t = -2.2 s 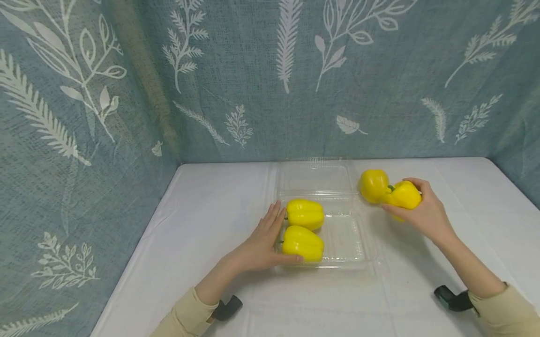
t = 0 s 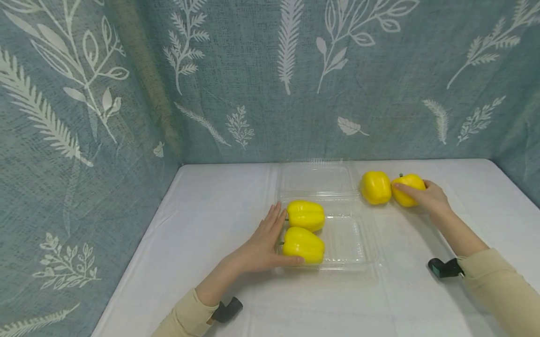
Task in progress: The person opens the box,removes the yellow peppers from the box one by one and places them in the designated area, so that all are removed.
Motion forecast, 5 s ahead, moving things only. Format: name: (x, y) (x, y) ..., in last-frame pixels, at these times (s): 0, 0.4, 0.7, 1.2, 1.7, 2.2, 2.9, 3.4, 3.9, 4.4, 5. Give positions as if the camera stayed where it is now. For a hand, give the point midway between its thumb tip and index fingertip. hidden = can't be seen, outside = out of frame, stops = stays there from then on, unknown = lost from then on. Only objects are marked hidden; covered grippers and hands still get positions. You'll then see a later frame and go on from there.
right hand: (395, 183) (394, 183) (392, 183) (397, 181) (405, 176) (377, 177) (329, 198) (314, 207) (307, 211) (302, 213) (301, 212)

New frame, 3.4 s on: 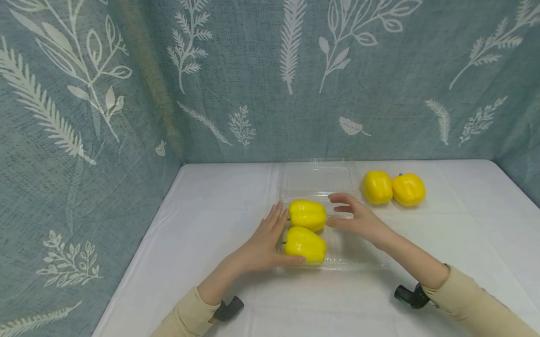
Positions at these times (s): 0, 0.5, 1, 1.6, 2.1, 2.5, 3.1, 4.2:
yellow bell pepper: (308, 215) (308, 215) (308, 215) (308, 215) (310, 215) (311, 214) (315, 214) (337, 211)
right hand: (316, 207) (309, 211) (304, 212) (303, 212) (305, 213) (306, 213) (308, 212) (330, 209)

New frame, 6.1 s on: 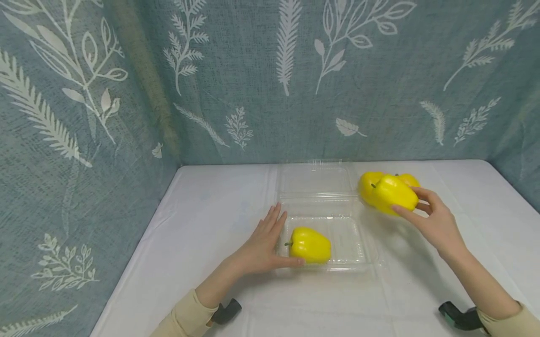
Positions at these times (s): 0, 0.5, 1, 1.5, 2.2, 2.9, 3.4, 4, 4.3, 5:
yellow bell pepper: (394, 195) (414, 190) (432, 186) (443, 186) (441, 189) (438, 190) stops
right hand: (391, 196) (409, 191) (427, 188) (437, 187) (435, 191) (433, 192) (432, 194) (432, 194) (439, 193) (407, 189)

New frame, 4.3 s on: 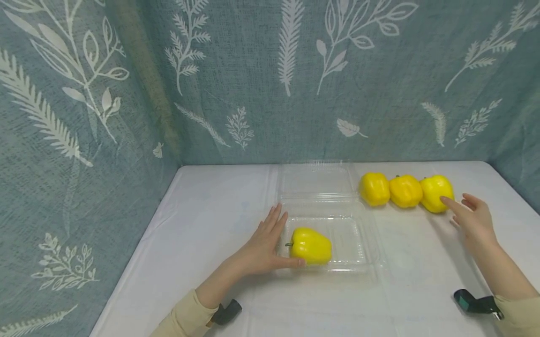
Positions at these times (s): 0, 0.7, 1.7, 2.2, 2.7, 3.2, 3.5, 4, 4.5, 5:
right hand: (440, 194) (408, 190) (351, 199) (321, 216) (308, 231) (300, 238) (299, 240) (299, 242) (300, 243) (304, 239)

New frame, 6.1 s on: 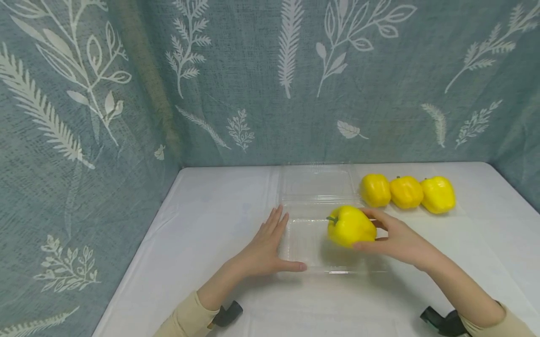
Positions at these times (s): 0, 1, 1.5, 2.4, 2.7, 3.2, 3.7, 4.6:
yellow bell pepper: (352, 227) (399, 217) (418, 214) (454, 210) (468, 208) (483, 205) (481, 203) (475, 203)
right hand: (343, 223) (392, 212) (411, 210) (448, 208) (462, 208) (476, 204) (473, 202) (466, 204)

